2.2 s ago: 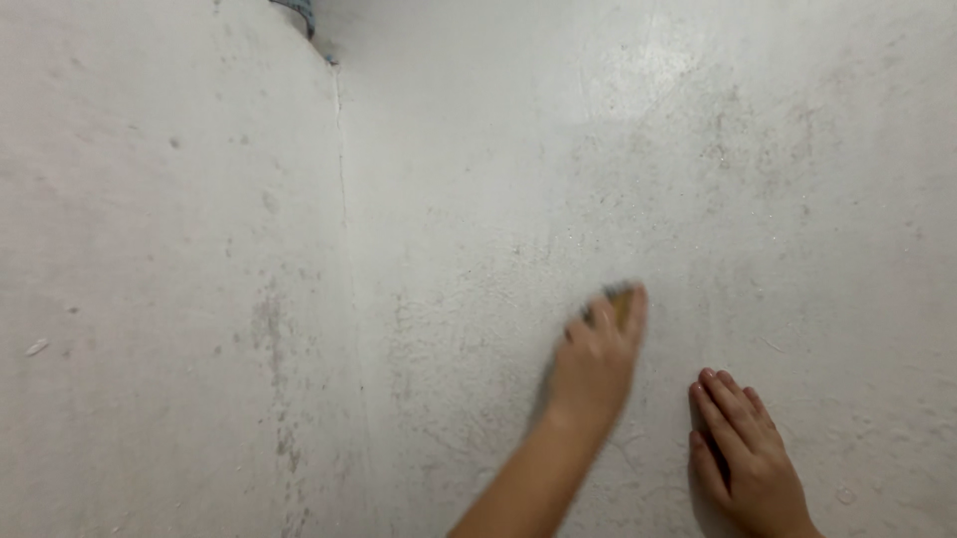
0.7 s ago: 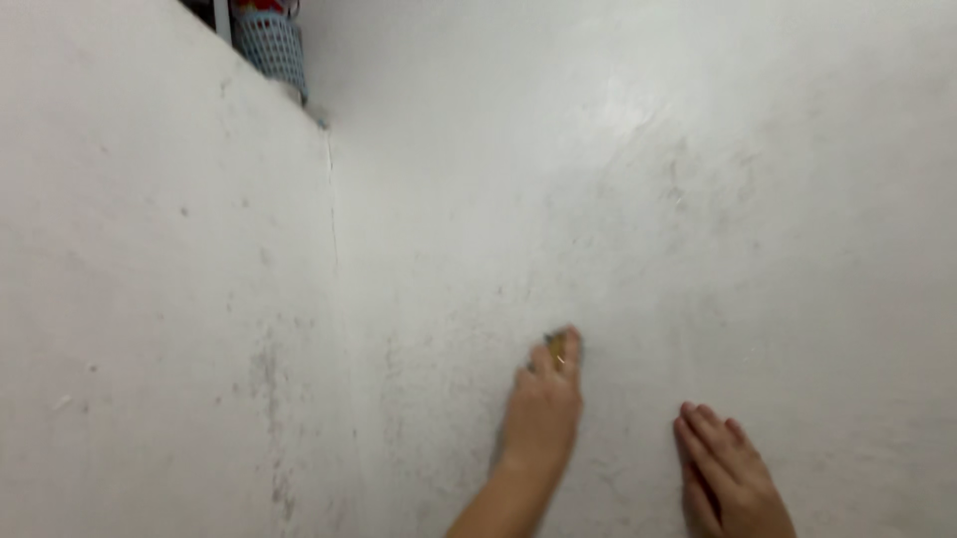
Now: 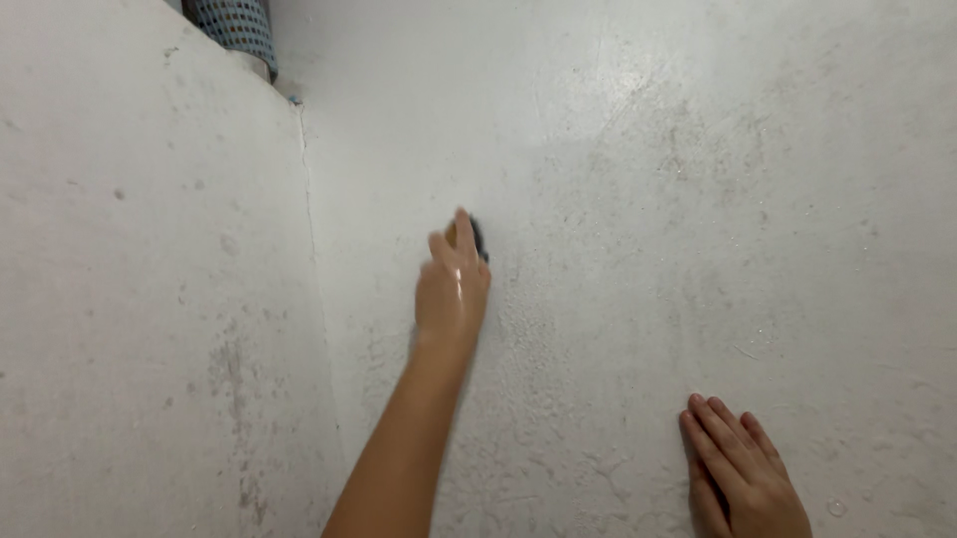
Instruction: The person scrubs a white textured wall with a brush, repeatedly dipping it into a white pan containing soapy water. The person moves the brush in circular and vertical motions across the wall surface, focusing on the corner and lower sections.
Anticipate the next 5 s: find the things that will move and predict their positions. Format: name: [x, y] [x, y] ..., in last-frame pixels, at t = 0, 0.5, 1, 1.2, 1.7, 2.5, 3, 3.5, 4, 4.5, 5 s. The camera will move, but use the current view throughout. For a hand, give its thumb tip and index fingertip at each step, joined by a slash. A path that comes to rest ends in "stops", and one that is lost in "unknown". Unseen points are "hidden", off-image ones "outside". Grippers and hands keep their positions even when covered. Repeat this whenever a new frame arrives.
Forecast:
yellow scrub brush with dark bristles: [465, 241] [521, 280] [534, 321] [540, 206] [559, 241] [638, 375] [647, 409] [662, 329] [635, 283] [618, 259] [654, 232]
left hand: [475, 264]/[451, 215] [528, 312]/[519, 249] [531, 352]/[537, 295] [529, 243]/[545, 193] [556, 278]/[557, 212] [680, 407]/[654, 357] [573, 406]/[549, 359] [576, 395]/[543, 350] [580, 404]/[547, 357] [591, 401]/[559, 353] [592, 401]/[565, 352]
right hand: [696, 463]/[691, 412] [707, 461]/[697, 411] [708, 461]/[705, 413] [703, 472]/[698, 421] [705, 472]/[704, 420] [646, 499]/[713, 436] [656, 457]/[634, 408] [688, 377]/[665, 329] [649, 332]/[629, 280] [631, 311]/[614, 259] [656, 286]/[653, 232]

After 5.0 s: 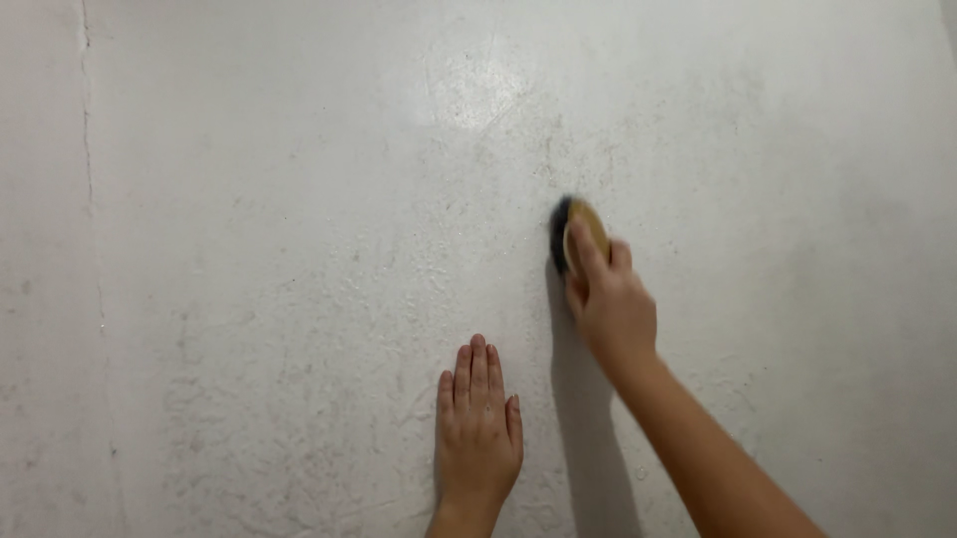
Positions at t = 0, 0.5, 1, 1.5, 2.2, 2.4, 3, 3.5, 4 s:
yellow scrub brush with dark bristles: [579, 236] [615, 312] [641, 346] [648, 344] [642, 337] [619, 253] [708, 250] [701, 233] [555, 263]
left hand: [512, 399]/[488, 348] [513, 401]/[488, 351] [521, 403]/[493, 352] [526, 409]/[496, 359] [528, 415]/[500, 365] [527, 417]/[501, 367] [533, 422]/[496, 373] [532, 421]/[497, 370] [470, 439]/[434, 388]
right hand: [573, 287]/[578, 236] [608, 358]/[618, 301] [629, 389]/[636, 332] [644, 389]/[647, 334] [636, 377]/[642, 322] [614, 292]/[622, 240] [692, 271]/[721, 211] [682, 253]/[716, 194] [561, 298]/[569, 243]

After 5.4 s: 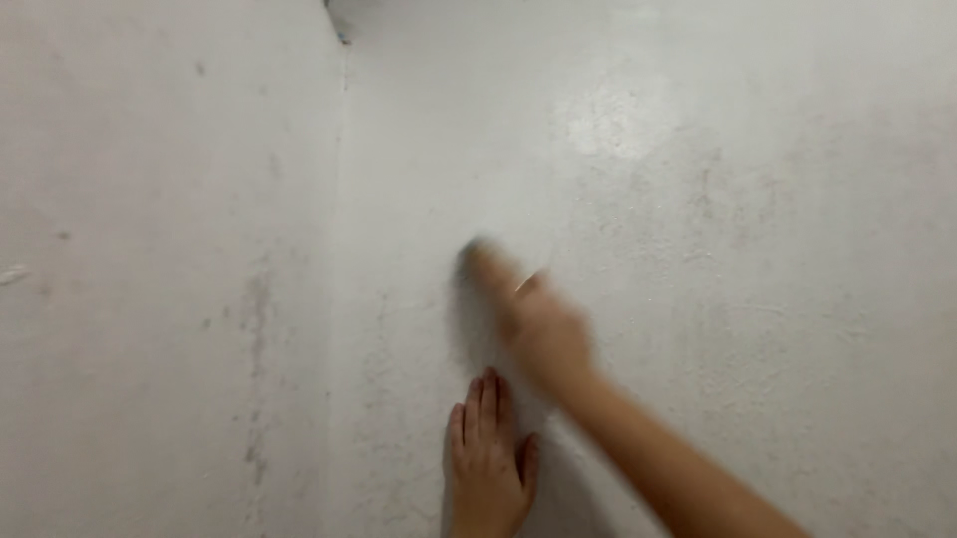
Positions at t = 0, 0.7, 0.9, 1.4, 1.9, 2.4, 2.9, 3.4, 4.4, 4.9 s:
yellow scrub brush with dark bristles: [493, 272] [374, 385] [339, 289] [337, 290] [368, 263] [380, 346] [509, 340] [543, 330] [582, 197] [643, 225]
left hand: [529, 435]/[496, 386] [366, 484]/[320, 443] [362, 488]/[316, 447] [361, 489]/[317, 447] [358, 494]/[319, 449] [396, 471]/[358, 423] [474, 416]/[436, 369] [518, 420]/[487, 369] [554, 432]/[524, 379] [557, 440]/[527, 384]
right hand: [509, 308]/[488, 253] [399, 408]/[353, 371] [357, 316]/[318, 277] [357, 313]/[314, 274] [376, 284]/[347, 242] [405, 374]/[362, 328] [520, 377]/[495, 308] [552, 370]/[533, 304] [585, 232]/[586, 160] [638, 266]/[654, 194]

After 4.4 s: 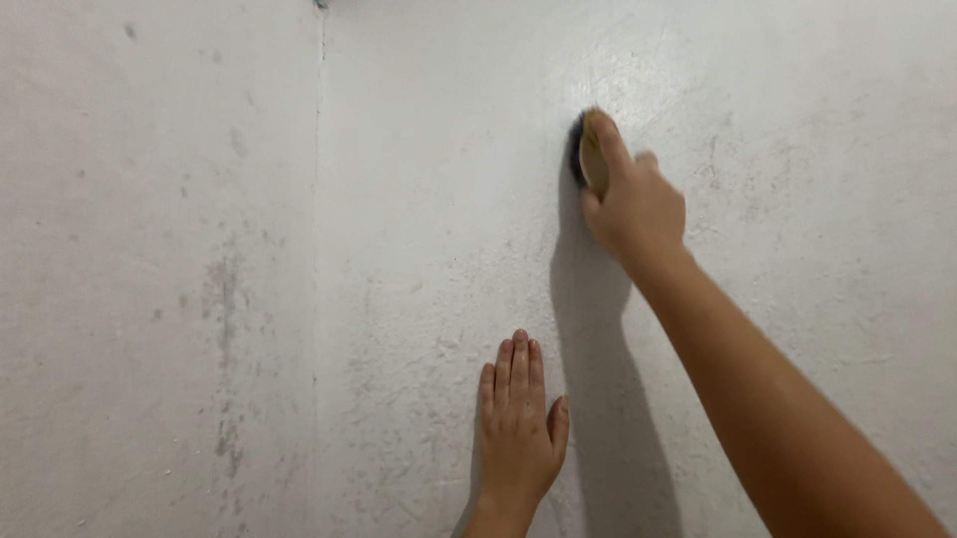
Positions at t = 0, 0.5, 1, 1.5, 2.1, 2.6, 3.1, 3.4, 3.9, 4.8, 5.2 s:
yellow scrub brush with dark bristles: [592, 152] [659, 182] [570, 445] [594, 447] [633, 411] [747, 505] outside outside outside outside outside
left hand: [560, 399]/[529, 346] [564, 407]/[532, 352] [533, 483]/[507, 430] outside/[492, 531] outside outside outside outside outside outside outside
right hand: [595, 192]/[597, 111] [652, 227]/[671, 148] [590, 495]/[571, 429] [607, 517]/[597, 441] [635, 457]/[649, 386] outside/[767, 488] outside outside outside outside outside

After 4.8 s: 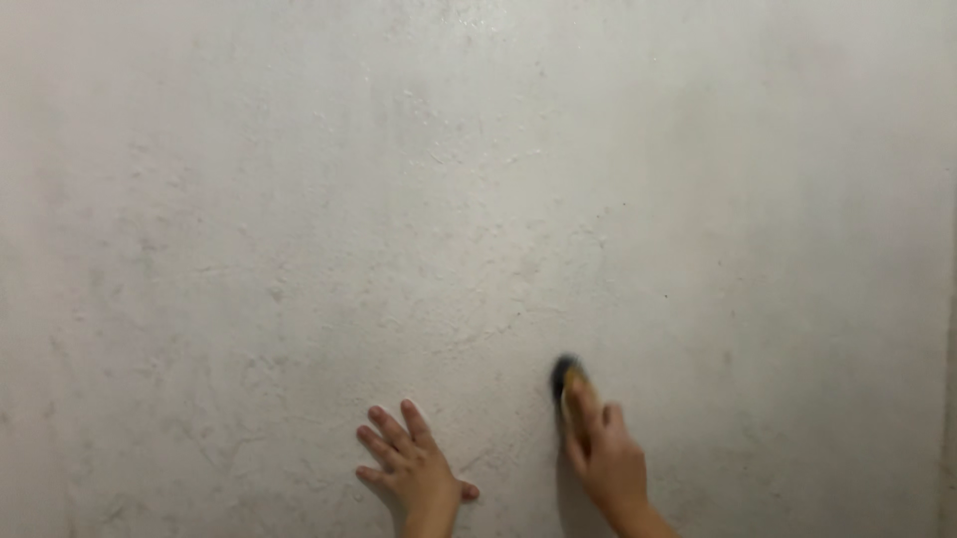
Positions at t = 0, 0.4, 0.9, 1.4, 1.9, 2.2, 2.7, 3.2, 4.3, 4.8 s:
yellow scrub brush with dark bristles: [574, 398] [600, 284] [553, 354] [411, 508] outside outside outside outside outside outside
left hand: [477, 493]/[397, 405] [471, 513]/[391, 421] outside/[387, 456] outside outside outside outside outside outside outside
right hand: [571, 421]/[583, 370] [586, 310]/[617, 257] [547, 384]/[564, 334] outside/[403, 504] outside outside outside outside outside outside

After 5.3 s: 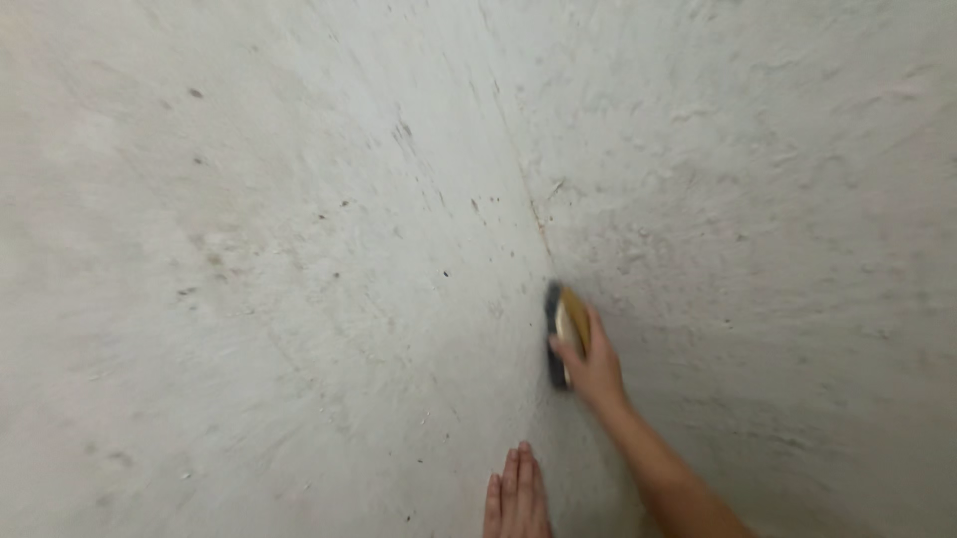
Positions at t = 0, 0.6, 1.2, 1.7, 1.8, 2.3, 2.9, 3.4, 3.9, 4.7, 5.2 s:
yellow scrub brush with dark bristles: [568, 333] [604, 410] [608, 434] [623, 486] [613, 440] [627, 482] [607, 413] [608, 438] outside [618, 507] [603, 506]
left hand: [530, 491]/[523, 457] [536, 479]/[530, 450] [545, 490]/[541, 448] [550, 487]/[546, 437] [551, 489]/[546, 438] [551, 499]/[549, 442] [548, 494]/[547, 442] [558, 498]/[556, 442] [563, 501]/[562, 443] [556, 537]/[554, 474] [549, 537]/[548, 480]
right hand: [558, 339]/[589, 307] [597, 417]/[624, 388] [600, 442]/[624, 416] [610, 479]/[628, 457] [603, 443]/[628, 418] [616, 479]/[633, 458] [601, 416]/[618, 390] [603, 443]/[621, 418] [625, 521]/[636, 521] [613, 494]/[625, 490] [600, 496]/[605, 488]

